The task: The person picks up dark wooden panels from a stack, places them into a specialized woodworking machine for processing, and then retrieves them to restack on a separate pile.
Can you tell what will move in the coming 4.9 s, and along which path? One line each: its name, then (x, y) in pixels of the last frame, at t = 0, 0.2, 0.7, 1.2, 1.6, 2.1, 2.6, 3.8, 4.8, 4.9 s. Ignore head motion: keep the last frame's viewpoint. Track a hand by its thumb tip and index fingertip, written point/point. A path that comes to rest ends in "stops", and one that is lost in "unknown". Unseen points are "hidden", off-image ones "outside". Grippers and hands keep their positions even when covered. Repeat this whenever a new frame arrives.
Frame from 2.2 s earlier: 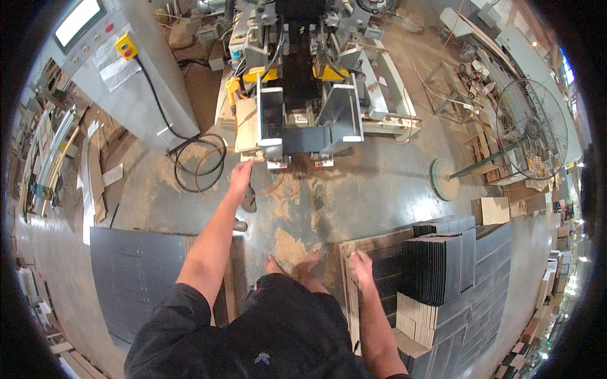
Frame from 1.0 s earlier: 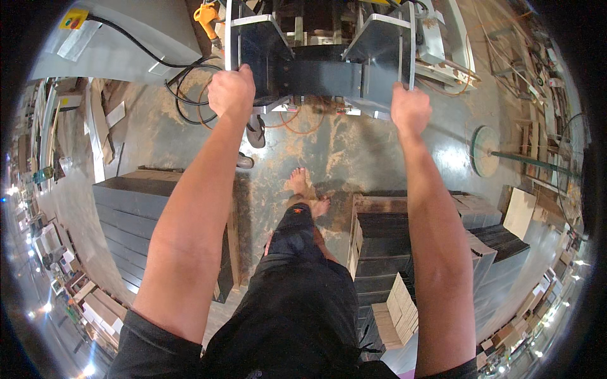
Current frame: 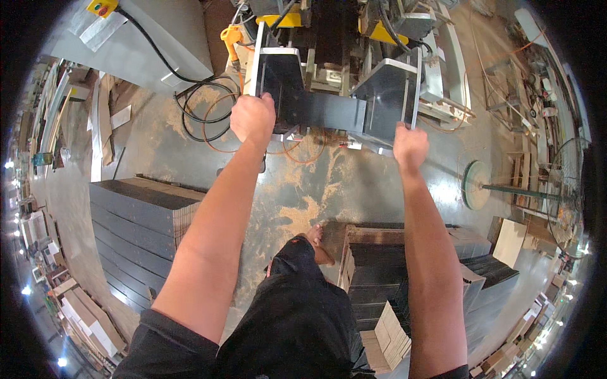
right hand: (401, 124)/(407, 132) (403, 125)/(408, 135) (402, 124)/(407, 133) (401, 126)/(406, 135) (399, 125)/(404, 135) (395, 125)/(399, 134) (391, 121)/(393, 130) stops

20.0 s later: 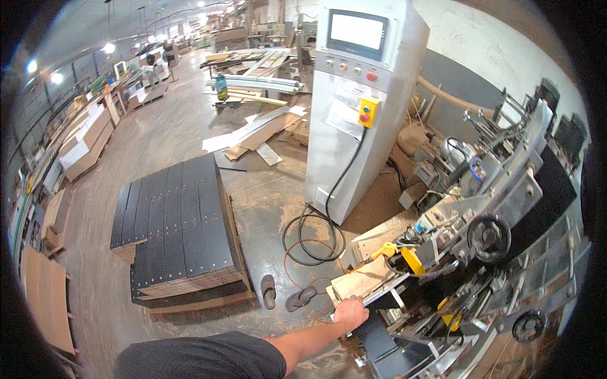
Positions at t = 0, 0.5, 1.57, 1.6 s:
left hand: (365, 309)/(357, 305) (371, 309)/(360, 304) (224, 338)/(220, 344) (229, 332)/(226, 337)
right hand: (398, 377)/outside (404, 377)/outside (407, 366)/(413, 368) (405, 360)/(413, 362)

